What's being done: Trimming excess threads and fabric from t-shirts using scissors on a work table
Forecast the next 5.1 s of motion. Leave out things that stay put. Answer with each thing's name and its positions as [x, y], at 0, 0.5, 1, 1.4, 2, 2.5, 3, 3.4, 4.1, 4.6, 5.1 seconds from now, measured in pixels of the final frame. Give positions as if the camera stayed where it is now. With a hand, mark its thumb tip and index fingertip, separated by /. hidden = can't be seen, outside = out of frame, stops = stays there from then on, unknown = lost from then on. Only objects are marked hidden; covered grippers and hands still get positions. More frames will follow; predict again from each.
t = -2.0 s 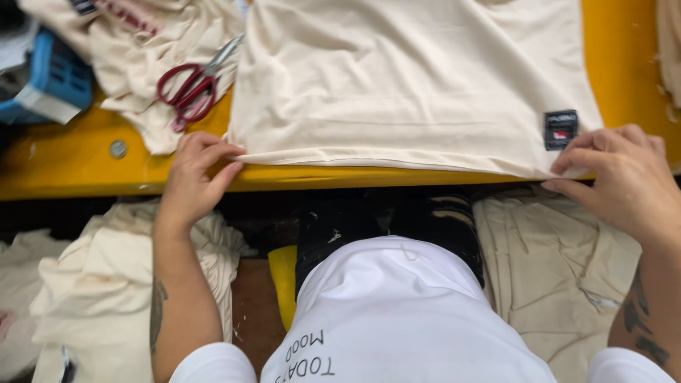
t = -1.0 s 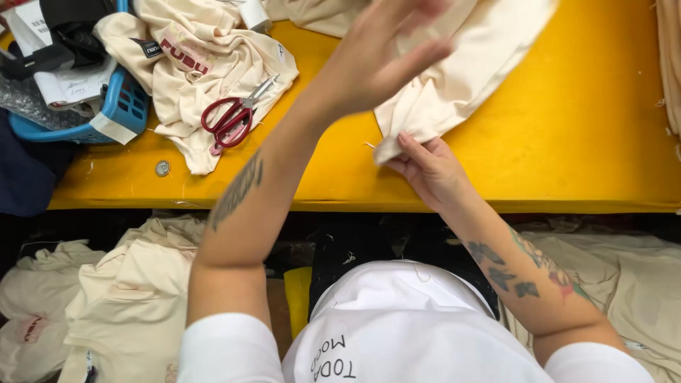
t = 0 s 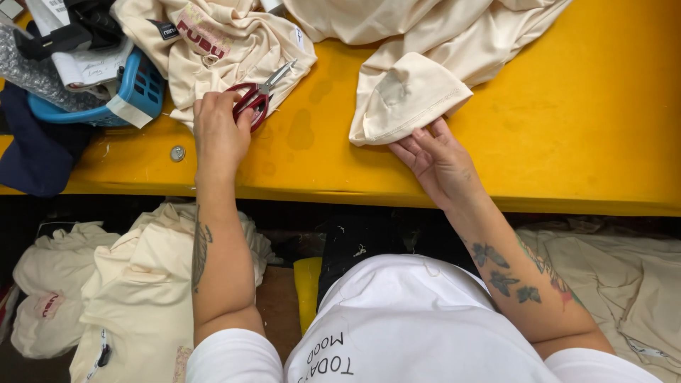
cream FUBU t-shirt: [426, 48] [432, 46] [428, 54] [427, 55] [429, 55] [429, 50] [427, 51] [429, 49] [417, 56] [407, 55] [418, 54]
red-handled scissors: [259, 96] [272, 104] [319, 151] [323, 152] [322, 151] [321, 150] [323, 156] [323, 150] [308, 141] [299, 131] [296, 136]
left hand: [253, 112]/[243, 99] [274, 131]/[260, 115] [303, 167]/[312, 135] [302, 166]/[314, 140] [301, 166]/[312, 138] [304, 171]/[312, 139] [305, 175]/[313, 142] [306, 170]/[312, 142] [303, 158]/[299, 139] [295, 149]/[289, 128] [306, 149]/[300, 133]
right hand: [416, 129]/[419, 101] [389, 136]/[400, 109] [387, 133]/[400, 111] [389, 131]/[400, 112] [386, 131]/[396, 111] [393, 124]/[411, 100] [380, 135]/[407, 106] [376, 136]/[401, 106] [428, 86]/[412, 83] [531, 43]/[502, 31] [400, 116]/[398, 102]

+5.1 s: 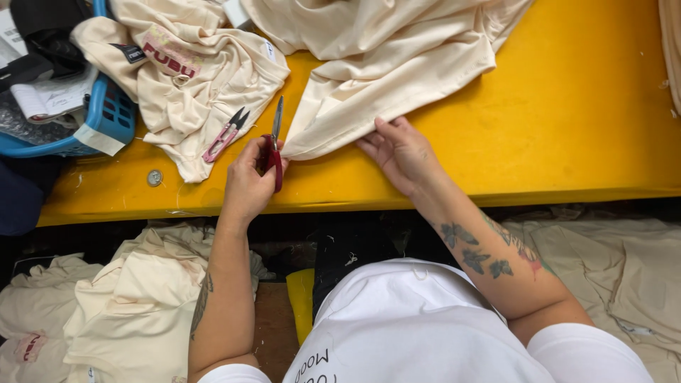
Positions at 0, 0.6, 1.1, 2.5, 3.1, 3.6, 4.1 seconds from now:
cream FUBU t-shirt: [388, 59] [395, 59] [395, 63] [392, 59] [390, 55] [390, 47] [384, 45]
red-handled scissors: [273, 149] [284, 163] [285, 165] [294, 164] [279, 165] [277, 154] [214, 144]
left hand: [286, 161]/[279, 145] [274, 185]/[280, 154] [276, 187]/[281, 156] [285, 187]/[288, 155] [273, 190]/[271, 154] [287, 170]/[277, 149] [223, 158]/[211, 145]
right hand: [377, 121]/[374, 107] [336, 152]/[341, 131] [348, 148]/[357, 134] [346, 142]/[351, 128] [336, 152]/[347, 124] [343, 129]/[338, 122] [481, 56]/[477, 46]

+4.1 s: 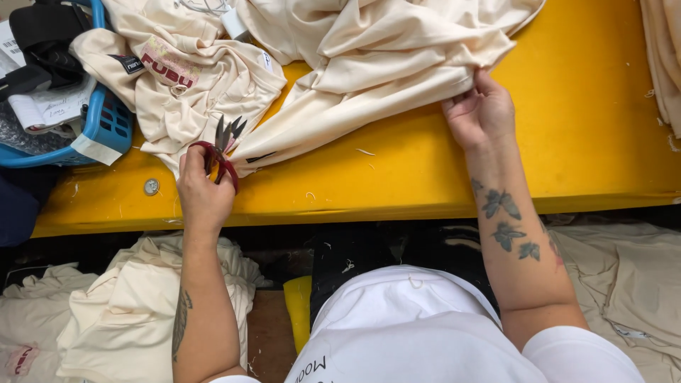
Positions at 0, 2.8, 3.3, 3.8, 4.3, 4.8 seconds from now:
cream FUBU t-shirt: [383, 59] [460, 34] [486, 48] [486, 61] [497, 72] [417, 61]
red-handled scissors: [217, 155] [211, 130] stops
left hand: [225, 169]/[213, 157] [278, 60]/[277, 46] [338, 38]/[312, 22] [295, 81]/[283, 73] [318, 146]/[322, 125] [172, 35]/[184, 23]

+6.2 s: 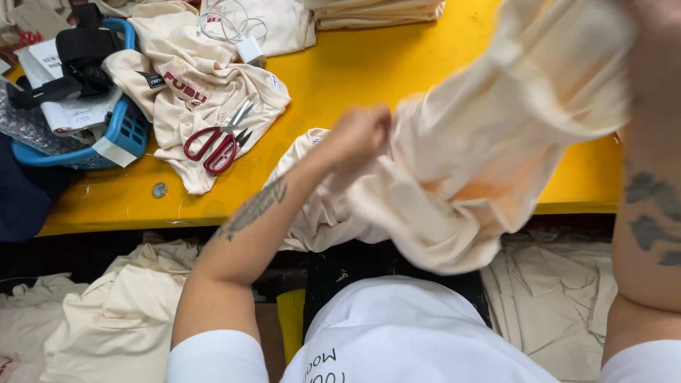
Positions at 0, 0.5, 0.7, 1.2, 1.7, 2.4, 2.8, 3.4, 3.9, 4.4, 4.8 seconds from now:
cream FUBU t-shirt: [463, 160] [399, 156] [380, 152] [383, 147] [377, 145] [376, 145] [378, 147] [384, 145] [379, 139] [432, 146] [434, 229]
red-handled scissors: [220, 139] [220, 139] [220, 139] [220, 139] [220, 139] [231, 132] [255, 153] [318, 169] [232, 125] [209, 134] [209, 134]
left hand: [380, 120]/[385, 119] [391, 81]/[384, 86] [394, 123]/[390, 117] [317, 119]/[319, 111] [316, 138]/[317, 128] [225, 154]/[211, 142] [259, 169]/[249, 149] [301, 178]/[310, 151] [238, 147]/[222, 128] [332, 144]/[320, 140] [276, 191]/[304, 183]
right hand: outside [458, 81]/[449, 78] [435, 96]/[431, 101] [436, 125]/[430, 128] [422, 126]/[420, 125] [387, 150]/[394, 137] [382, 147]/[389, 134] [383, 149]/[387, 136] [398, 146]/[394, 133] [530, 150]/[550, 155] [588, 190]/[537, 162]

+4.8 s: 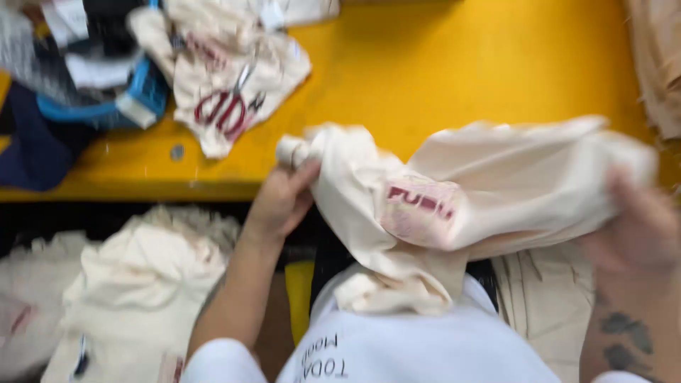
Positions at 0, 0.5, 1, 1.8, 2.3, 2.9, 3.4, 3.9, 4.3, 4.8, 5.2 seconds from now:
cream FUBU t-shirt: [447, 202] [465, 118] [459, 69] [448, 116] [449, 113] [427, 112] [437, 107] [438, 105] stops
red-handled scissors: [228, 103] [228, 103] [228, 103] [228, 103] [228, 103] [229, 97] [230, 79] [362, 140] [268, 77] [224, 70] [224, 70]
pink thread snips: [247, 114] [247, 114] [247, 114] [247, 114] [247, 114] [247, 114] [247, 114] [247, 114] [239, 107] [229, 100] [360, 137]
left hand: [290, 159]/[318, 153] outside [244, 99]/[244, 108] [378, 54]/[382, 41] [375, 56]/[382, 39] [226, 88]/[222, 80] [243, 98]/[228, 91] [349, 157]/[360, 121] [273, 96]/[258, 74] [234, 107]/[230, 94] [381, 130]/[382, 123]

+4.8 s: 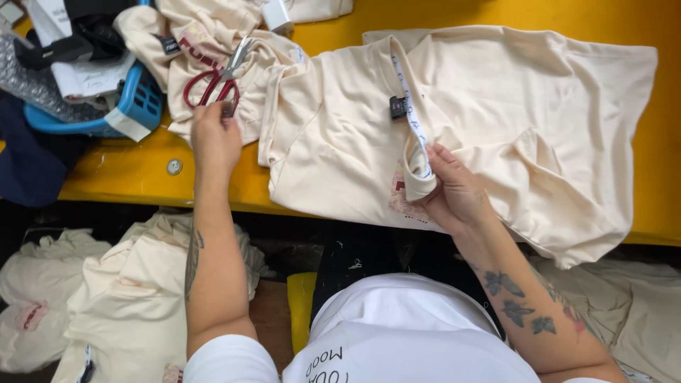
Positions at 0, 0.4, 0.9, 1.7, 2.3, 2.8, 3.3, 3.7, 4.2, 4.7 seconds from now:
pink thread snips: [229, 111] [369, 170] [379, 172] [402, 162] [401, 160] [380, 149] [404, 149] [384, 157] [386, 166] [378, 162]
left hand: [234, 119]/[229, 105] [391, 163]/[393, 155] [391, 169]/[393, 164] [403, 173]/[405, 145] [404, 168]/[405, 146] [390, 156]/[389, 134] [403, 158]/[406, 136] [405, 159]/[398, 132] [397, 155]/[402, 149] [401, 162]/[404, 158]
right hand: [426, 152]/[420, 148] [412, 161]/[407, 154] [398, 165]/[397, 157] [413, 154]/[409, 148] [411, 157]/[409, 149] [415, 139]/[415, 134] [412, 143]/[407, 136] [413, 142]/[409, 138] [405, 148]/[404, 142] [418, 143]/[414, 140]

